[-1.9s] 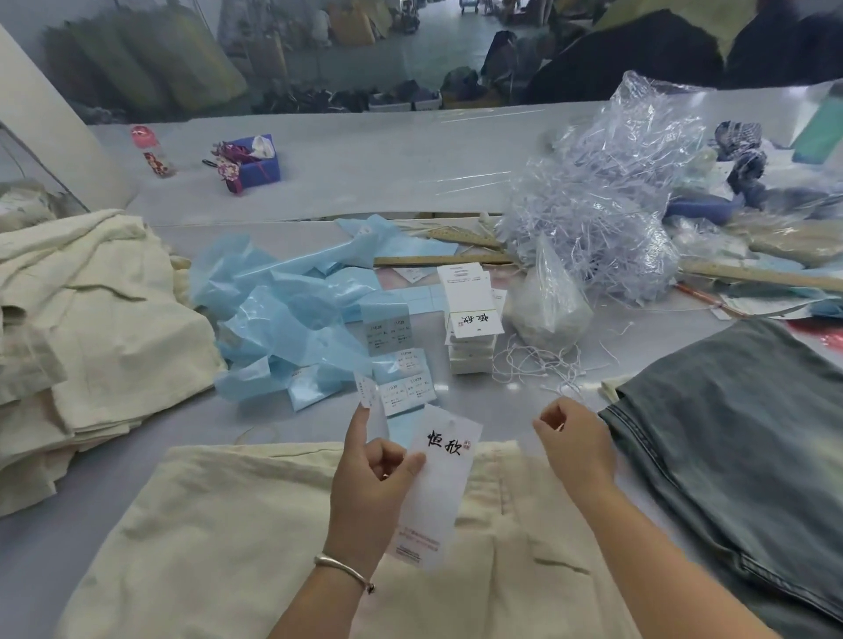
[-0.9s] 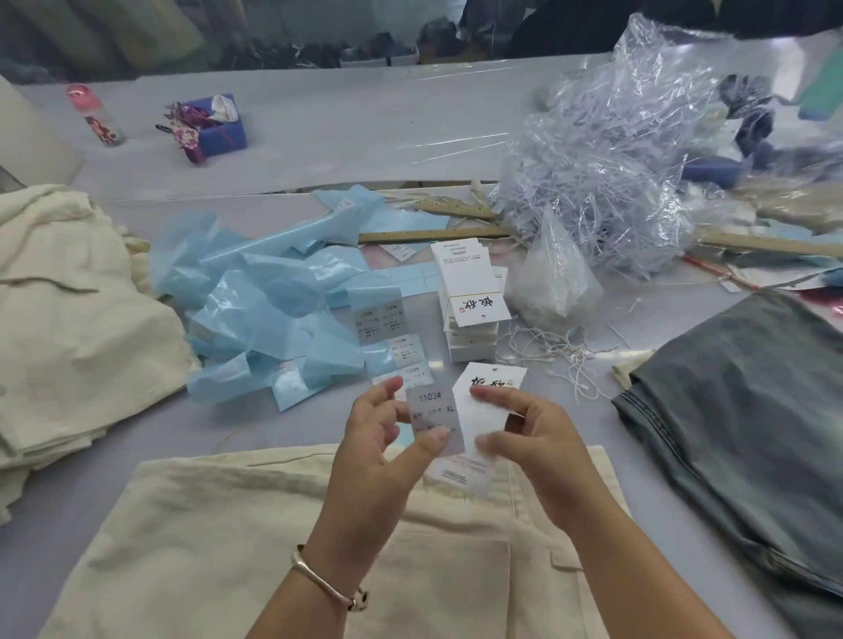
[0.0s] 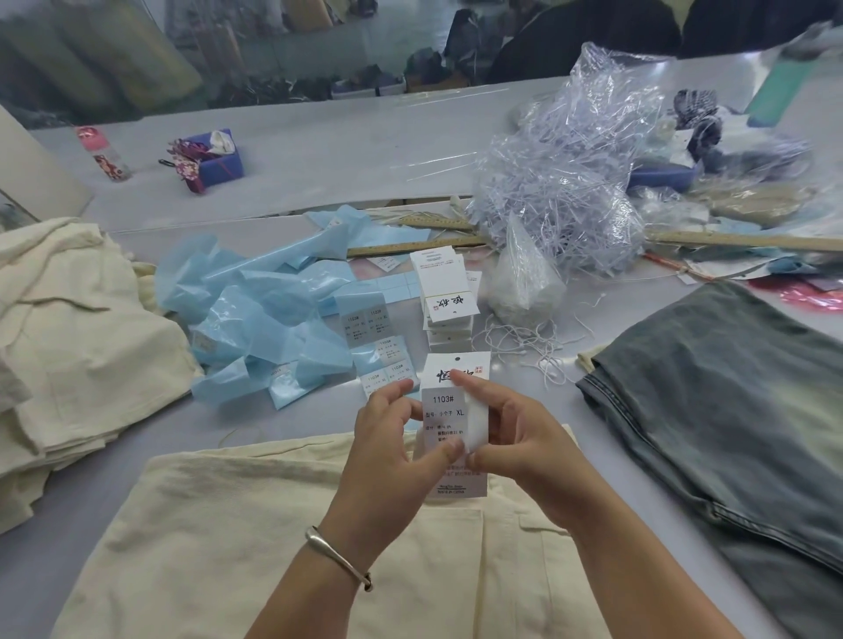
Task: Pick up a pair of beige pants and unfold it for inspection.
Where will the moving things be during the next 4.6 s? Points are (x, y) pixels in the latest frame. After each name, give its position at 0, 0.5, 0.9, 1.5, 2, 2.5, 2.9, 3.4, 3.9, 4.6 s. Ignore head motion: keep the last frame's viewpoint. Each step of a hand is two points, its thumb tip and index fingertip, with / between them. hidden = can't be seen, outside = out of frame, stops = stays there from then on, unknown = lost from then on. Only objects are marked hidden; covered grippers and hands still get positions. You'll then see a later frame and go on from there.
white hang tag with black characters: (457, 424) (457, 407) (449, 426) (473, 419) (473, 428) (442, 422) (441, 408) (462, 375) (481, 415) (549, 514)
small printed size sticker: (445, 420) (445, 403) (455, 398) (468, 413) (469, 423) (437, 422) (438, 410) (461, 375) (483, 418) (531, 511)
white tag string: hidden hidden hidden hidden hidden hidden (534, 338) (492, 362) (499, 418) hidden
left hand: (458, 440)/(442, 421) (476, 426)/(423, 353) (464, 421)/(377, 337) (455, 425)/(414, 360) (453, 397)/(459, 421) (424, 401)/(427, 424) (423, 393)/(431, 405) (461, 381)/(485, 380) (495, 415)/(493, 412) (541, 483)/(534, 493)
right hand: (463, 464)/(447, 378) (465, 447)/(458, 363) (457, 444)/(438, 388) (476, 372)/(477, 359) (477, 386)/(471, 371) (551, 382)/(543, 372) (538, 357)/(536, 358) (493, 364)/(496, 352) (520, 412)/(508, 420) (547, 432)/(546, 448)

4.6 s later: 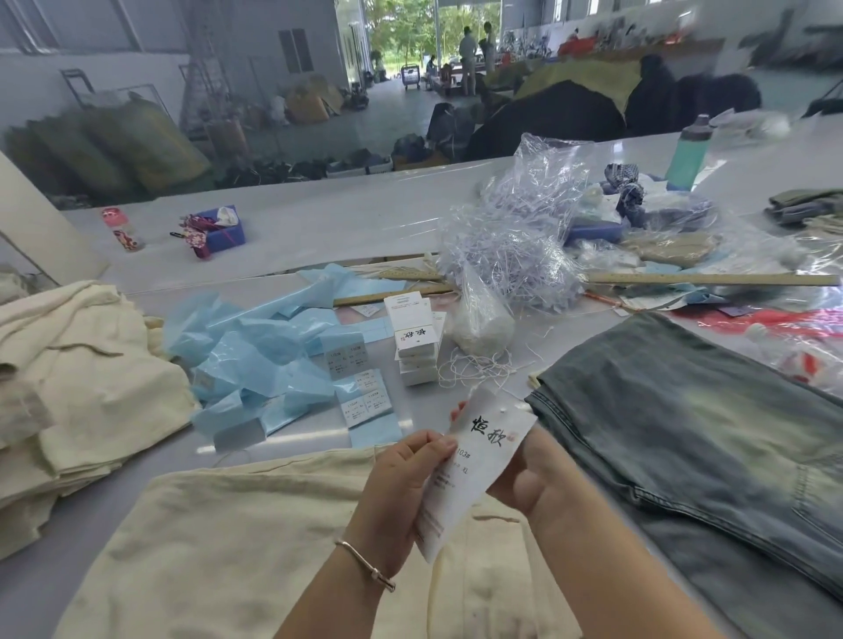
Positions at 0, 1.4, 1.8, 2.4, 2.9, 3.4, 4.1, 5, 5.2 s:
white hang tag with black characters: (470, 468) (480, 479) (492, 494) (517, 516) (502, 506) (540, 519) (629, 410) (583, 440) (583, 439)
small printed size sticker: (457, 466) (479, 480) (496, 490) (523, 508) hidden hidden hidden (587, 439) (588, 437)
white tag string: hidden (494, 406) (519, 400) (554, 400) (528, 418) (522, 416) (567, 430) (485, 491) (488, 491)
left hand: (463, 443)/(459, 454) (471, 504)/(474, 442) (480, 520)/(490, 453) (492, 420)/(510, 417) (500, 423)/(515, 412) (514, 407)/(516, 395) (494, 516)/(492, 502) (488, 486)/(480, 494) (487, 485)/(482, 492)
right hand: (472, 411)/(463, 414) (492, 408)/(500, 430) (514, 416)/(518, 430) (535, 423)/(542, 431) (534, 430)/(531, 400) (525, 415)/(527, 425) (511, 466)/(514, 467) (487, 505)/(485, 498) (489, 500)/(489, 495)

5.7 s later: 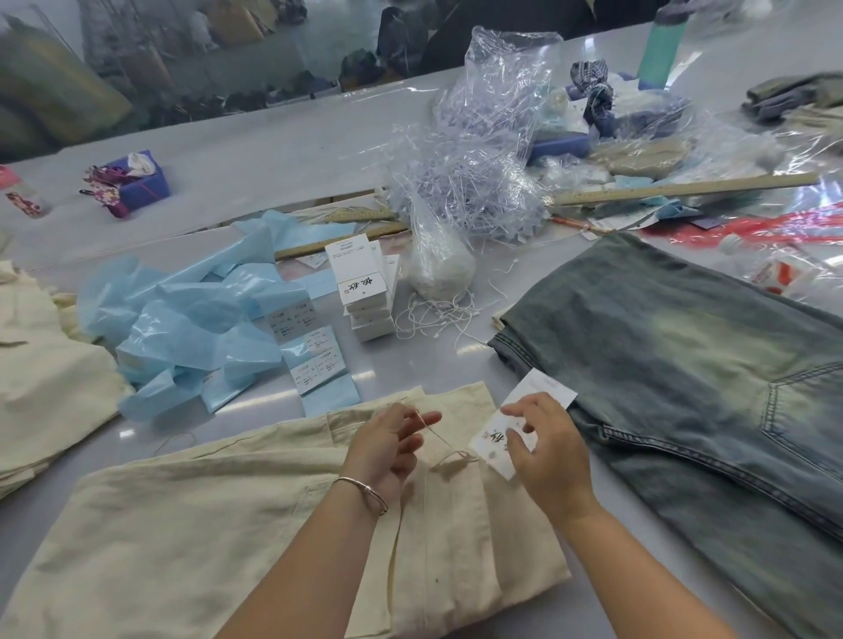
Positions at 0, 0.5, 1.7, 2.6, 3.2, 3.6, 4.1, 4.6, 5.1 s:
white hang tag with black characters: (522, 422) (518, 411) (510, 412) (505, 431) (482, 453) (519, 558) hidden hidden hidden
beige pants: (283, 534) (283, 534) (283, 534) (283, 534) (275, 582) outside outside outside outside
white tag string: (443, 441) (469, 456) (480, 426) (467, 437) hidden hidden hidden hidden hidden
left hand: (415, 411)/(412, 413) (459, 445)/(462, 438) (472, 426)/(476, 426) (460, 437)/(447, 436) (90, 622)/(31, 627) (43, 569)/(32, 575) (452, 265)/(418, 293) (681, 360)/(666, 314) (572, 381)/(578, 368)
right hand: (511, 431)/(502, 411) (477, 450)/(473, 449) (485, 429)/(485, 430) (484, 442)/(471, 421) (320, 504)/(371, 423) (341, 540)/(357, 521) outside (839, 422)/(835, 386) (625, 360)/(628, 354)

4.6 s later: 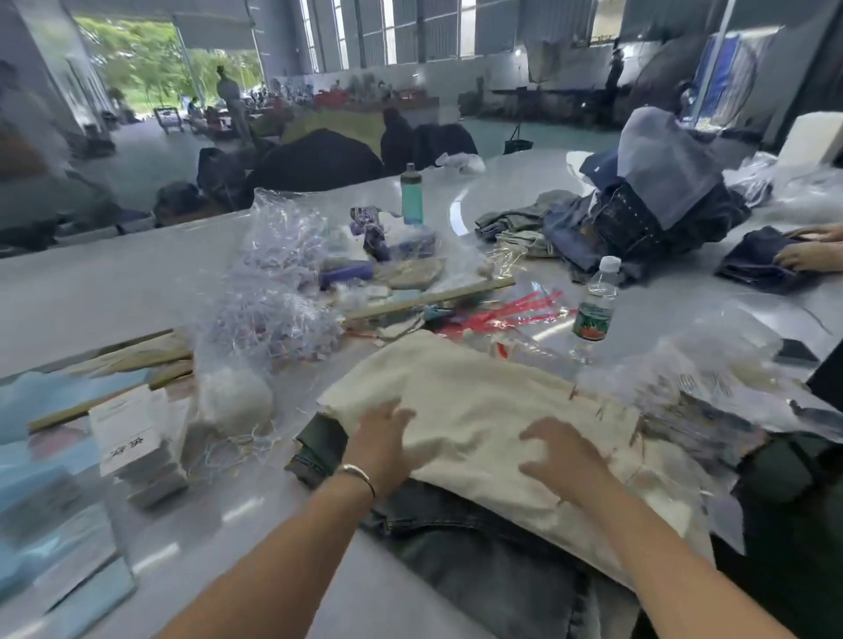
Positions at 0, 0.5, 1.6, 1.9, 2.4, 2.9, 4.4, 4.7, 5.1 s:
beige pants: (507, 435) (435, 407) stops
left hand: (424, 445)/(412, 409) (339, 493)/(346, 477) outside unknown
right hand: (520, 463)/(518, 436) (373, 462)/(374, 455) outside outside unknown

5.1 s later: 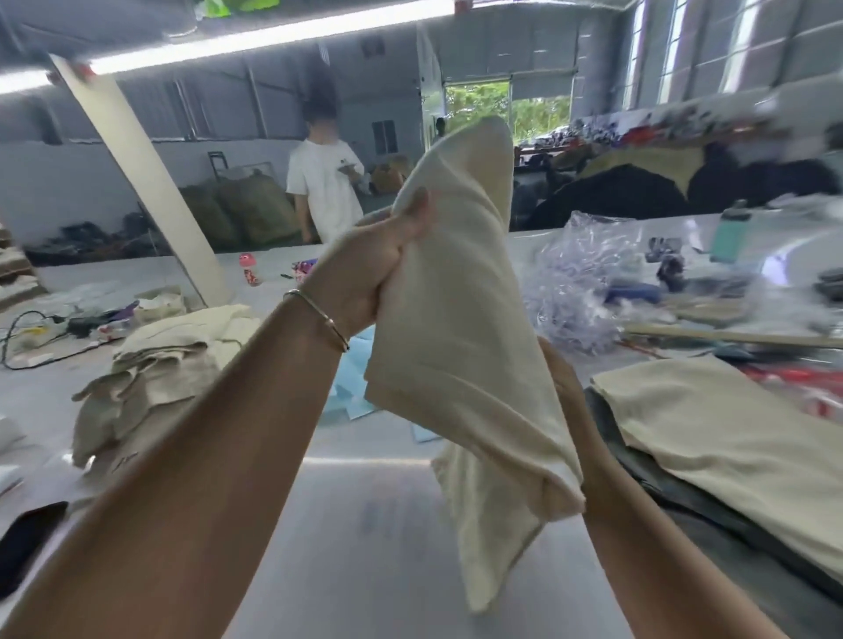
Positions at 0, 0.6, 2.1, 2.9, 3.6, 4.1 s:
beige pants: (468, 362) (448, 566) (405, 560) (393, 561) (391, 568) (424, 567)
left hand: (427, 198)/(452, 224) (277, 473)/(276, 474) (437, 482)/(439, 491) (434, 483)/(442, 479) (447, 477)/(452, 479) (356, 457)/(367, 451)
right hand: (512, 342)/(506, 334) (413, 541)/(426, 503) (457, 483)/(460, 509) (473, 470)/(484, 484) (450, 456)/(441, 442) (387, 424)/(382, 421)

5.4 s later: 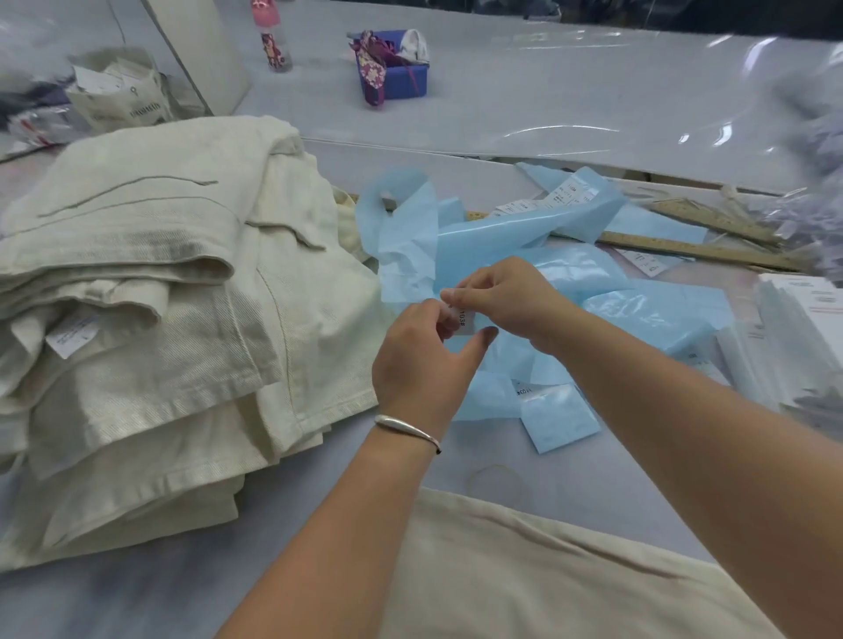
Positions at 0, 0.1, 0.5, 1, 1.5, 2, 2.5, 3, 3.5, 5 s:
small printed size sticker: (460, 320) (460, 319) (458, 318) (465, 321) (391, 335) (567, 541) outside outside outside outside
left hand: (490, 327)/(456, 329) (481, 325)/(453, 331) (470, 325)/(454, 335) (473, 330)/(460, 326) (382, 342)/(377, 365) (499, 468)/(500, 461) outside outside outside outside
right hand: (440, 291)/(455, 311) (438, 286)/(467, 305) (471, 319)/(467, 329) (466, 314)/(462, 331) (501, 277)/(495, 283) (515, 468)/(527, 460) outside outside outside outside

